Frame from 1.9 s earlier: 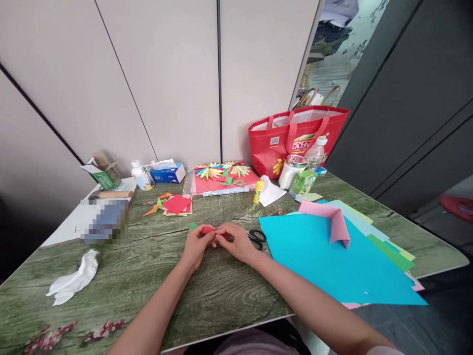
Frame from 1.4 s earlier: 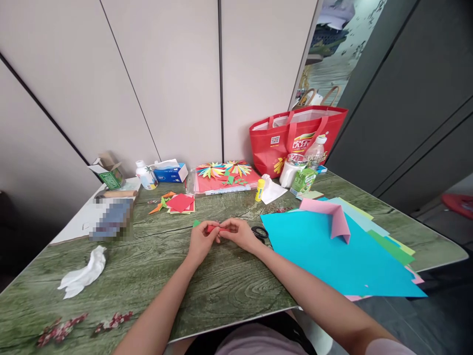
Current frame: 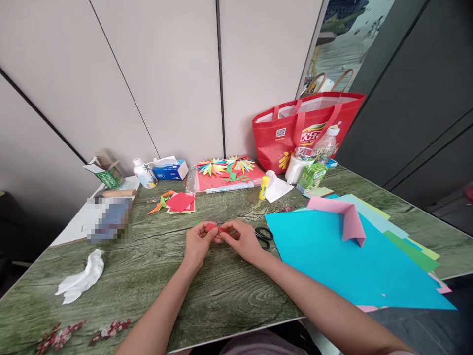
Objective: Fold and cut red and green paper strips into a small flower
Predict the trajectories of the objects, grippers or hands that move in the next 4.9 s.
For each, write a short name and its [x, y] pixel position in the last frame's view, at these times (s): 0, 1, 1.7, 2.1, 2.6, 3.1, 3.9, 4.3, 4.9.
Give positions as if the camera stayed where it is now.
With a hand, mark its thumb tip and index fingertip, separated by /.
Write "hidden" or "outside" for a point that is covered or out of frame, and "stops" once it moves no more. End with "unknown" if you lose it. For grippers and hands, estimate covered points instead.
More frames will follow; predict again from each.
folded red paper strip: [213, 227] [218, 224] [232, 210] [237, 207] [238, 209] [238, 209] [225, 215] stops
folded green paper strip: hidden hidden [199, 226] [209, 222] [222, 226] [215, 225] [211, 229] [214, 231] [217, 232]
left hand: [221, 229]/[218, 227] [219, 226]/[217, 226] [194, 225]/[191, 215] [209, 224]/[207, 219] [230, 239]/[225, 231] [217, 226]/[215, 228] [217, 229]/[213, 225] [220, 231]/[216, 229] [226, 236]/[221, 231]
right hand: [222, 234]/[221, 231] [226, 225]/[225, 225] [237, 215]/[235, 212] [235, 217]/[234, 212] [224, 234]/[219, 226] [239, 217]/[238, 213] [233, 229]/[223, 224] [227, 241]/[222, 239] [225, 234]/[225, 234]

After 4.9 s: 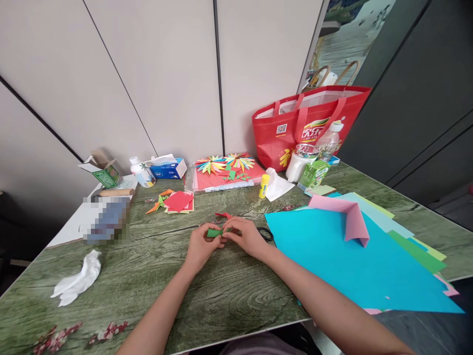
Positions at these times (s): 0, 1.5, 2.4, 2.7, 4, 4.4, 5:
folded green paper strip: [215, 233] [218, 232] [225, 231] [226, 231] [224, 230] [228, 227] [227, 235]

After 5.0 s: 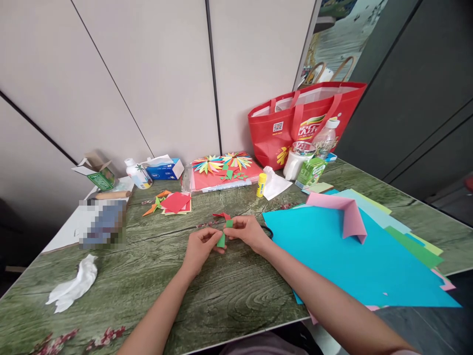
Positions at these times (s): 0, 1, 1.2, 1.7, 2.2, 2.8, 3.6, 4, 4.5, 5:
left hand: [223, 232]/[225, 238] [228, 238]/[227, 246] [228, 239]/[225, 247] [226, 239]/[222, 246] [230, 241]/[230, 252] [230, 238]/[231, 251] [228, 242]/[230, 255] [224, 234]/[225, 244] [222, 232]/[224, 246] [222, 233]/[220, 245]

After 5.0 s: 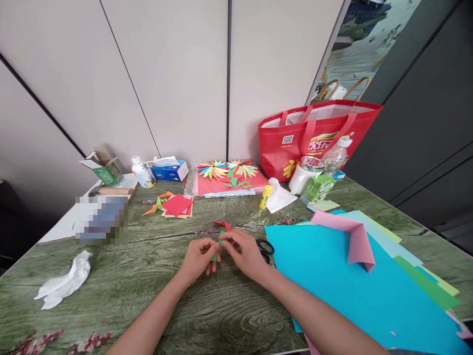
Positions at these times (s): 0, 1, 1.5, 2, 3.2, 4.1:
left hand: [222, 244]/[219, 257] [224, 245]/[222, 257] [223, 242]/[224, 253] [225, 247]/[224, 252] [224, 246]/[223, 243] [224, 243]/[226, 253]
right hand: [225, 244]/[219, 241] [226, 241]/[222, 229] [225, 239]/[225, 231] [226, 240]/[224, 231] [224, 243]/[225, 233] [224, 242]/[227, 238]

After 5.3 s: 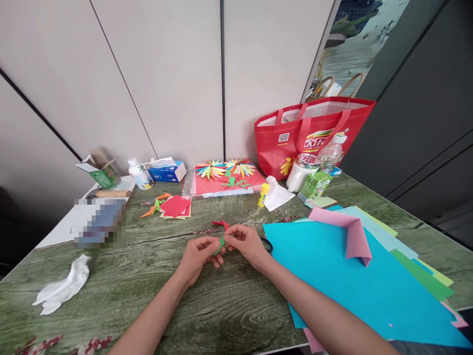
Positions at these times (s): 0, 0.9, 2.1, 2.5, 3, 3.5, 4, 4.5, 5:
right hand: [223, 238]/[226, 237] [222, 239]/[224, 237] [223, 245]/[222, 248] [223, 241]/[221, 245] [222, 246]/[223, 246] [222, 248]/[222, 245] [220, 247]/[221, 246] [222, 245]/[221, 244] [224, 250]/[226, 247]

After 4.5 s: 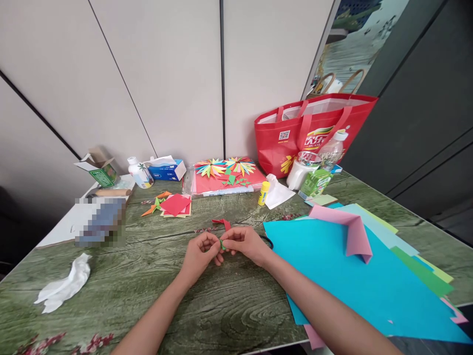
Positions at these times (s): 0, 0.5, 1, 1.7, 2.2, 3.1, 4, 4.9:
folded green paper strip: [222, 246] [224, 250] [224, 255] [217, 261] [218, 260] [218, 255] [215, 252] [220, 241]
left hand: [224, 244]/[220, 247] [225, 247]/[223, 250] [227, 250]/[225, 255] [227, 249]/[221, 253] [227, 248]/[222, 252] [225, 243]/[220, 250] [220, 238]/[218, 244] [221, 242]/[220, 245]

